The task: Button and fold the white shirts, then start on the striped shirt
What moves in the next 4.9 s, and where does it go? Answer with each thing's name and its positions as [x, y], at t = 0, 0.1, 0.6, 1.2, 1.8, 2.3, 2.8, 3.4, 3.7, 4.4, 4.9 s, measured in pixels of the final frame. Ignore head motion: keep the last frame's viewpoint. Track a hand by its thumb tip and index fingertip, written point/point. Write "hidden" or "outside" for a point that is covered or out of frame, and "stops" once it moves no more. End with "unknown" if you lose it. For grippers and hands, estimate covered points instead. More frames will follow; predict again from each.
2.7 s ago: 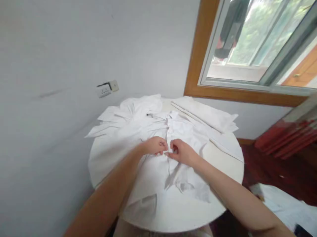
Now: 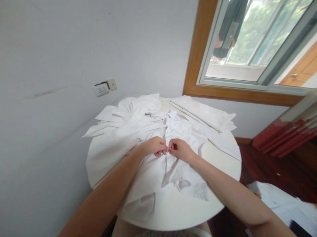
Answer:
white button-up shirt: [165, 159] [165, 158] [165, 159] [165, 159] [165, 157] [166, 159] [170, 162] [174, 169] [176, 172] [171, 171] [170, 172]
left hand: [168, 150]/[165, 153] [167, 149]/[165, 152] [171, 146]/[166, 151] [170, 149]/[166, 152] [161, 135]/[163, 133] [164, 149]/[164, 137] [155, 158]/[160, 148] [156, 189]/[163, 166] [159, 211]/[170, 182] [164, 148]/[165, 139] [157, 154]/[157, 141]
right hand: [169, 151]/[170, 150] [169, 151]/[170, 150] [170, 146]/[172, 151] [170, 145]/[173, 152] [181, 135]/[178, 136] [178, 161]/[174, 142] [197, 156]/[190, 147] [214, 161]/[207, 153] [186, 153]/[181, 143] [180, 145]/[178, 139] [185, 148]/[188, 137]

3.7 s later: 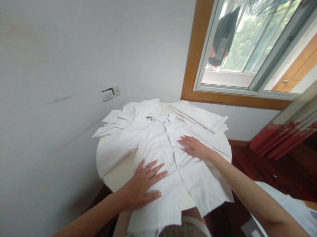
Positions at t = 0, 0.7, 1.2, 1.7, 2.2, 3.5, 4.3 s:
left hand: [159, 196]/[168, 173] [164, 147]/[164, 139] [157, 152]/[157, 141] [163, 142]/[164, 138] [165, 149]/[166, 139] [157, 124]/[153, 123] unknown
right hand: [183, 150]/[179, 142] [177, 144]/[176, 139] [182, 146]/[185, 137] [180, 141]/[177, 136] [170, 145]/[171, 137] [179, 127]/[179, 125] [174, 123]/[175, 123]

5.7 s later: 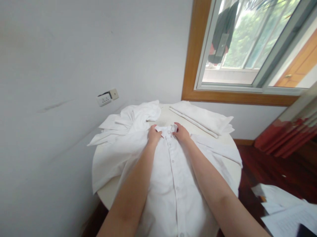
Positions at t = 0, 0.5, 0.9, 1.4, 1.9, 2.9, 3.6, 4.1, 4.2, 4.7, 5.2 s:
white button-up shirt: [172, 175] [172, 174] [172, 174] [172, 173] [174, 172] [173, 168] [174, 170] [174, 171] [175, 171] [175, 172] [174, 174]
left hand: [161, 131]/[157, 125] [172, 133]/[170, 132] [170, 133]/[169, 131] [155, 128]/[156, 126] [161, 129]/[158, 128] [163, 126]/[162, 122] [168, 134]/[166, 128] [169, 135]/[164, 128] [169, 135]/[164, 128] [169, 135]/[164, 128] [161, 141]/[159, 134]
right hand: [174, 133]/[174, 123] [182, 128]/[182, 129] [186, 127]/[186, 128] [178, 127]/[180, 128] [180, 125]/[181, 125] [181, 121]/[181, 118] [173, 130]/[177, 125] [180, 132]/[181, 132] [180, 131]/[182, 130] [180, 131]/[186, 125] [186, 131]/[188, 125]

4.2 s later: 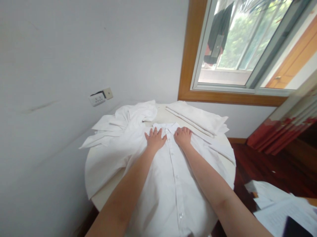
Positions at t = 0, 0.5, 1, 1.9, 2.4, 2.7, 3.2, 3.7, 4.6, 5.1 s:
white button-up shirt: [171, 172] [171, 172] [171, 175] [171, 177] stops
left hand: [166, 136]/[161, 129] [166, 136]/[161, 129] [157, 142]/[156, 135] [161, 161]/[160, 149] [159, 168]/[159, 154] [166, 150]/[166, 141] [159, 149]/[157, 140] stops
right hand: [177, 132]/[179, 131] [176, 131]/[182, 126] [183, 132]/[184, 125] [185, 148]/[186, 139] [192, 148]/[190, 140] [176, 150]/[173, 143] [186, 146]/[188, 138] [187, 146]/[188, 139] unknown

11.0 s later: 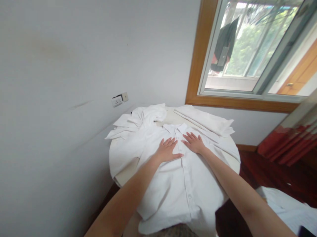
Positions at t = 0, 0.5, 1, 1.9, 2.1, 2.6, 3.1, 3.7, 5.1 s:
right hand: [184, 141]/[184, 135] [182, 137]/[180, 135] [178, 136]/[178, 138] [187, 134]/[186, 135] [189, 134]/[187, 135] [189, 138]/[186, 138] [190, 142]/[189, 143] [196, 140]/[194, 139] unknown

